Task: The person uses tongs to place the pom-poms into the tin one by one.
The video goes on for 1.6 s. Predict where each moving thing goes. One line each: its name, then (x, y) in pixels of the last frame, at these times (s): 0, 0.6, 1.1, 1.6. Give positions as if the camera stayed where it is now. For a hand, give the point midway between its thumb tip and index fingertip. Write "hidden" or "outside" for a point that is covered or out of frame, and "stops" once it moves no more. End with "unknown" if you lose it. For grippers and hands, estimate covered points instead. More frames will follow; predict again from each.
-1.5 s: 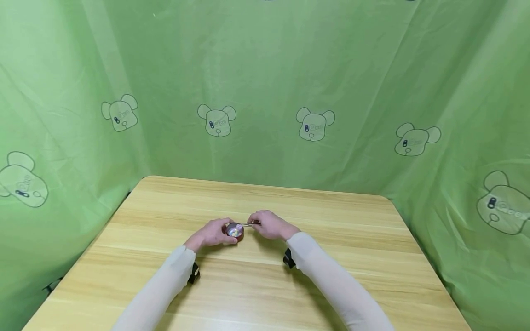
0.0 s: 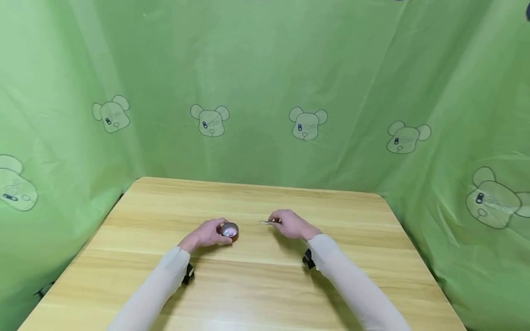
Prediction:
small metal tongs: (271, 222) (296, 222) (301, 226) (300, 226)
right hand: (283, 223) (309, 224) (313, 228) (313, 229)

